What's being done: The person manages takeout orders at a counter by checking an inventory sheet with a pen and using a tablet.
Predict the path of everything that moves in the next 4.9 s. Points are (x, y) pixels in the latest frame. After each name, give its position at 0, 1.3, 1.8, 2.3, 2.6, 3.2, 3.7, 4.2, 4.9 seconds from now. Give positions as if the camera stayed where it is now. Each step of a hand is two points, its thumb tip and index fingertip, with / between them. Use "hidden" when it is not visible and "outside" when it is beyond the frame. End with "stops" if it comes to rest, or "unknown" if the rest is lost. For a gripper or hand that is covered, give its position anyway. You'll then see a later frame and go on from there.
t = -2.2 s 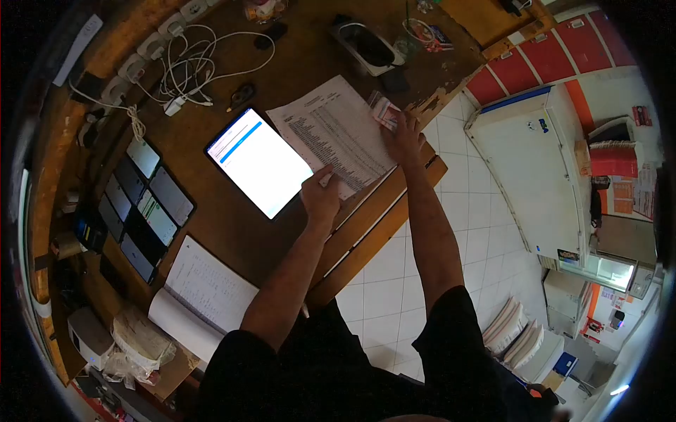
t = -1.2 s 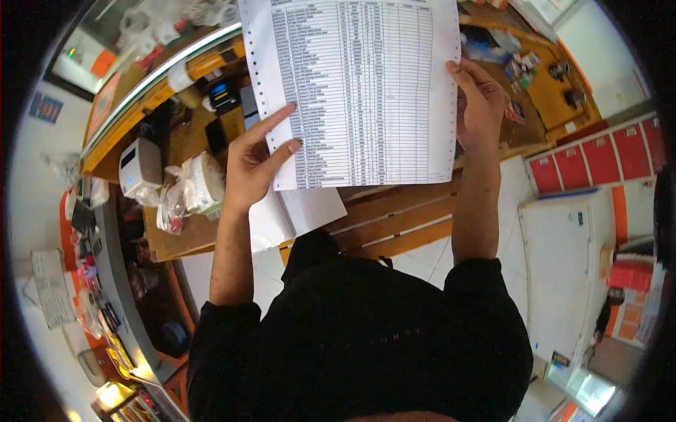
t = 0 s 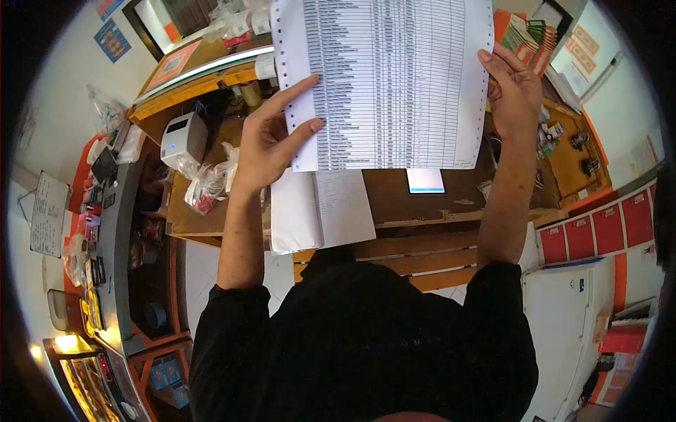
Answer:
printed inventory sheet with perforated edges: (384, 65) (376, 43) (293, 28) (429, 38) (436, 19) outside outside outside (414, 2)
left hand: (322, 126)/(316, 82) (301, 48)/(306, 45) (293, 58)/(302, 43) (315, 12)/(315, 7) outside outside outside outside outside
right hand: (484, 57)/(481, 42) (467, 84)/(469, 69) (285, 139)/(273, 109) (509, 76)/(513, 69) (531, 56)/(530, 48) outside outside (497, 6)/(496, 3) (495, 13)/(492, 9)

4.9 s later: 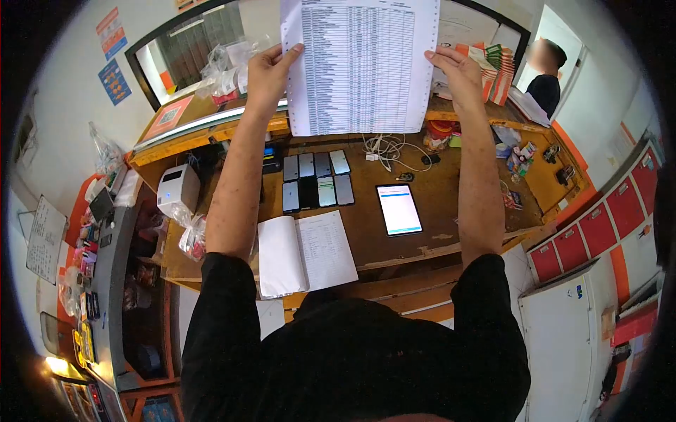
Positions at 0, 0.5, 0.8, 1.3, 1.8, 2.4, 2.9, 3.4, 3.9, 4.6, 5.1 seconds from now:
printed inventory sheet with perforated edges: (359, 61) (369, 70) (362, 74) (356, 71) (345, 99) (343, 112) (324, 153) (310, 119) (306, 127) (299, 125) (290, 135)
left hand: (299, 49)/(301, 49) (326, 125)/(314, 91) (318, 133)/(319, 122) (312, 133)/(314, 123) (294, 106)/(301, 105) (262, 130)/(264, 125) (257, 152)/(257, 137) (247, 114)/(251, 109) (235, 123)/(237, 119) (219, 113)/(223, 106) (205, 115)/(210, 101)
right hand: (429, 54)/(429, 51) (433, 56)/(435, 53) (427, 58)/(429, 55) (425, 54)/(428, 50) (414, 69)/(414, 64) (402, 105)/(403, 96) (400, 109)/(394, 96) (386, 93)/(403, 74) (389, 102)/(410, 82) (387, 122)/(404, 98) (391, 125)/(408, 110)

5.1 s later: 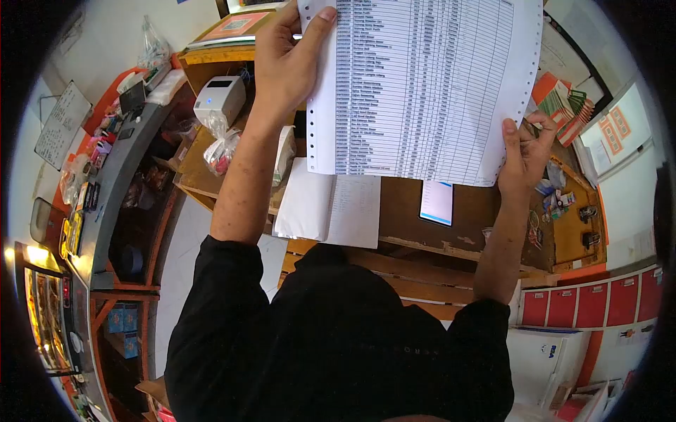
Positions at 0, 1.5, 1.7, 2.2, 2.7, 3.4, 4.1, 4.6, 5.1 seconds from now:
printed inventory sheet with perforated edges: (417, 79) (426, 69) (429, 73) (434, 87) (416, 103) (406, 79) (426, 75) (431, 73) (435, 79)
left hand: (331, 13)/(337, 2) (324, 18)/(332, 11) (331, 22)/(340, 17) (339, 27)/(348, 25) (322, 5)/(341, 16) outside outside outside outside
right hand: (510, 121)/(528, 116) (522, 141)/(540, 140) (521, 145)/(539, 143) (513, 157)/(531, 155) (494, 160)/(509, 149) (479, 133)/(468, 130) (496, 128)/(484, 121) (501, 128)/(491, 119) (500, 133)/(492, 122)

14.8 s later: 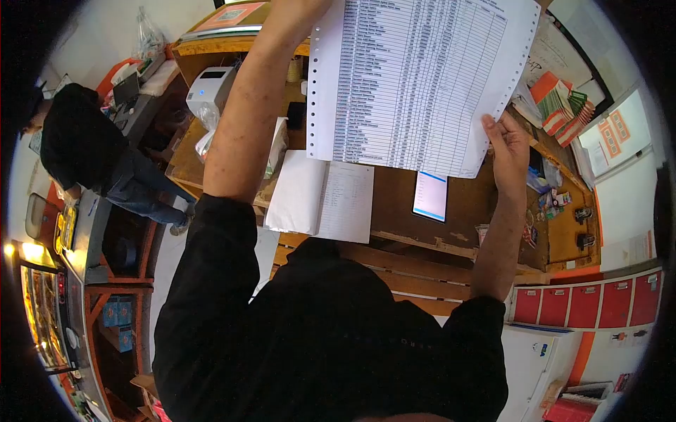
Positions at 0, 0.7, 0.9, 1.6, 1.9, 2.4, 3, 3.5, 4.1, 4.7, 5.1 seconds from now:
printed inventory sheet with perforated edges: (416, 72) (416, 74) (417, 73) (416, 73) (413, 71) (406, 65) (380, 86) (373, 89) (378, 83) (382, 88) (379, 82)
right hand: (487, 118)/(478, 107) (491, 121)/(482, 111) (493, 122)/(484, 111) (494, 124)/(485, 112) (494, 123)/(484, 110) (492, 135)/(487, 125) (498, 179)/(487, 158) (495, 182)/(485, 160) (495, 173)/(486, 149) (484, 164)/(476, 143) (480, 154)/(471, 136)

